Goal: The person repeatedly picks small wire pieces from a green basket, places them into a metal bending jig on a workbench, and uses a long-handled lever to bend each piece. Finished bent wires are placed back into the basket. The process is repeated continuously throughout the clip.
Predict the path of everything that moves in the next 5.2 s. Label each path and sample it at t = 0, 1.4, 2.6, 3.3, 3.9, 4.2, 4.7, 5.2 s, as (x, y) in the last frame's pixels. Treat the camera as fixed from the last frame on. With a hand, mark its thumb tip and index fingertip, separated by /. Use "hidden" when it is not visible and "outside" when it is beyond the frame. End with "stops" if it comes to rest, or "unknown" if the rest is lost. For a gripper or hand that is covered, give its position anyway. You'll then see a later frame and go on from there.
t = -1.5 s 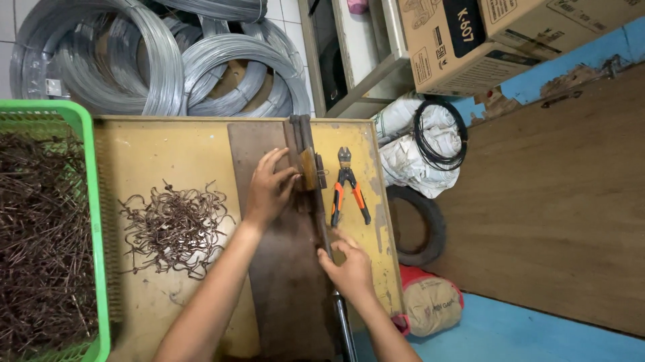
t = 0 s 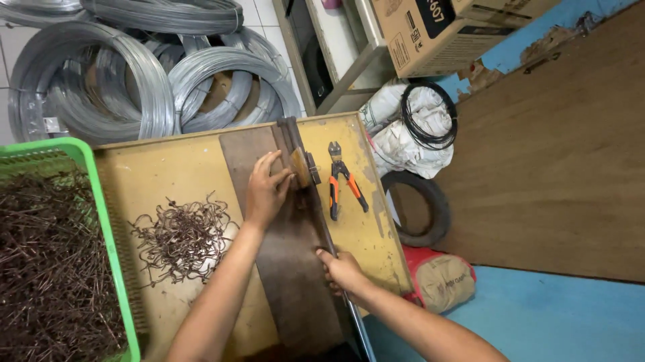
short copper-colored wire pieces: (300, 173) (301, 173) (299, 177) (300, 176) (299, 179) (299, 180) (298, 181) (298, 187)
left hand: (291, 177)/(291, 172) (296, 177)/(293, 177) (294, 179)/(293, 179) (294, 180)/(294, 179) (292, 182)/(292, 181) stops
right hand: (322, 252)/(327, 269) (326, 254)/(328, 271) (324, 253)/(326, 271) (323, 254)/(325, 265) (317, 252)/(330, 252) (319, 253)/(329, 254) (326, 251)/(335, 252) (328, 246)/(336, 248)

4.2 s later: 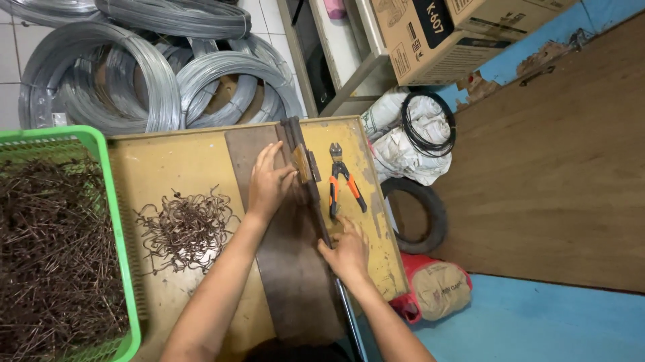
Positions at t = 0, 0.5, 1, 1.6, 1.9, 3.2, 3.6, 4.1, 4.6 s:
long metal bending lever: (329, 242) (333, 238) (335, 234) (333, 235) (336, 234) (320, 243) (313, 247) (293, 249) (293, 249)
short copper-colored wire pieces: (301, 171) (300, 172) (301, 177) (300, 179) (300, 182) (271, 218) (263, 227) (232, 225) (202, 203)
left hand: (295, 174)/(294, 173) (294, 174)/(294, 172) (296, 179)/(296, 176) (297, 181)/(296, 178) (297, 184)/(296, 182) (267, 221)/(265, 217) (260, 231)/(260, 229) (226, 239)/(224, 232) (205, 226)/(205, 220)
right hand: (319, 242)/(328, 244) (325, 238)/(333, 240) (327, 233)/(335, 236) (329, 235)/(336, 238) (330, 235)/(338, 237) (314, 244)/(324, 244) (311, 230)/(323, 222) (242, 216)/(241, 209) (199, 183)/(195, 182)

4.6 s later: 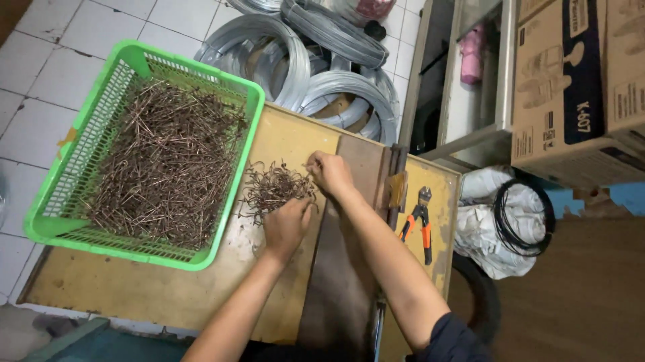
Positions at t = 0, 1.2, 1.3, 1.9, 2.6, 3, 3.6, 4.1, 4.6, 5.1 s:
pair of short copper-colored wires: hidden hidden hidden hidden (216, 141) (214, 145) (217, 155) (208, 158) (208, 167) (230, 156)
left hand: (309, 207)/(310, 202) (178, 181)/(169, 171) (180, 181)/(170, 170) (179, 182)/(175, 176) (185, 171)/(182, 167) (191, 174)/(182, 164) (205, 168)/(202, 165) (203, 165)/(180, 149) (212, 178)/(205, 169) (216, 159)/(206, 139)
right hand: (312, 169)/(309, 166) (218, 136)/(222, 128) (214, 133)/(222, 125) (185, 145)/(186, 142) (221, 124)/(223, 119) (223, 123)/(224, 120) (234, 128)/(236, 125) (224, 152)/(225, 139) (198, 149)/(203, 143) (236, 144)/(238, 118)

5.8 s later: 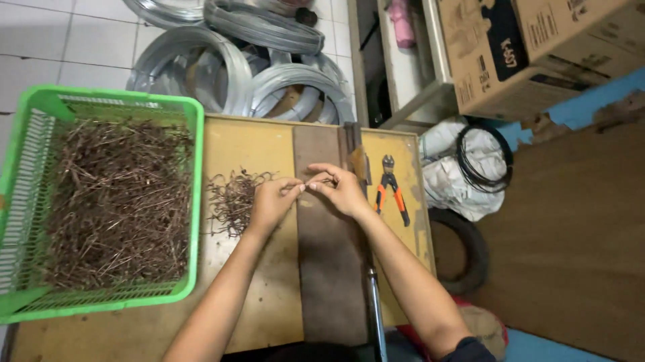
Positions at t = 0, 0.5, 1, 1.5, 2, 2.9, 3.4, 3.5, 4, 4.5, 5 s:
long metal bending lever: (367, 243) (371, 244) (373, 246) (380, 246) stops
pair of short copper-colored wires: (306, 184) (323, 180) (336, 175) (344, 175) (348, 173) (365, 170) stops
left hand: (300, 191)/(302, 183) (311, 187)/(314, 182) (323, 182)/(325, 180) (331, 179)/(332, 177) (338, 176)/(339, 175) (355, 170)/(355, 170) (356, 170)/(356, 169) (357, 170)/(356, 169) (356, 170)/(356, 166) (361, 173)/(356, 170) (352, 167)/(363, 166)
right hand: (311, 188)/(309, 167) (372, 220)/(381, 209) (367, 246)/(377, 246) (374, 243)/(383, 245) (375, 242)/(384, 246) (374, 242)/(382, 245) (372, 246)/(379, 246) (370, 246)/(379, 247) (383, 256)/(373, 271) (367, 270)/(371, 283) (369, 257)/(378, 275)

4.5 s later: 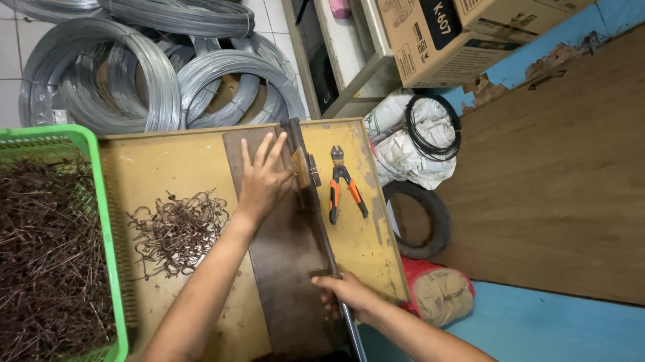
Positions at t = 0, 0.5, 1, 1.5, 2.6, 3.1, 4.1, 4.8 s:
left hand: (297, 177)/(292, 174) (288, 171)/(298, 168) (275, 169)/(304, 161) (294, 173)/(295, 174) (299, 174)/(296, 174) (298, 176)/(296, 176) (295, 183)/(293, 178) (294, 181)/(292, 179)
right hand: (318, 280)/(324, 292) (318, 266)/(329, 284) (318, 260)/(324, 281) (323, 263)/(324, 277) (322, 260)/(325, 277) (321, 261)/(323, 276) (319, 255)/(333, 259) (324, 255)/(337, 259)

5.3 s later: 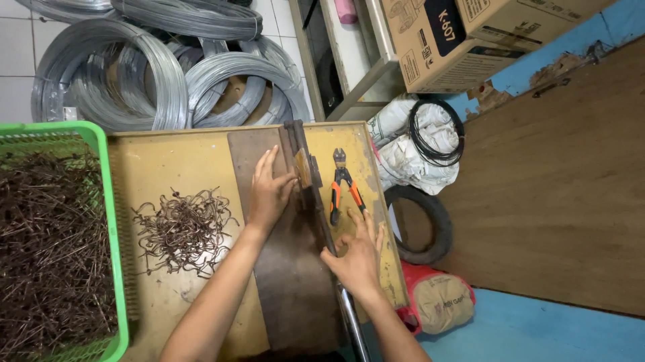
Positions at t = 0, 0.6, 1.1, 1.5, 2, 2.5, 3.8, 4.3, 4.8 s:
long metal bending lever: (332, 248) (333, 248) (332, 246) (331, 244) (333, 242) (334, 243) (321, 249) stops
pair of short copper-colored wires: (300, 179) (300, 184) (299, 183) (300, 184) (300, 186) (301, 187) (271, 230) (261, 232) (213, 200)
left hand: (296, 181)/(295, 177) (297, 187)/(297, 184) (296, 186)/(296, 185) (296, 186)/(295, 184) (297, 188)/(297, 186) (297, 190)/(296, 188) (266, 237)/(265, 235) (252, 243)/(252, 238) (211, 224)/(212, 218)
right hand: (325, 252)/(338, 256) (328, 251)/(341, 255) (326, 249)/(338, 252) (326, 248)/(337, 251) (326, 248)/(339, 250) (327, 247)/(340, 250) (315, 254)/(327, 255) (271, 232)/(272, 224) (214, 183)/(213, 177)

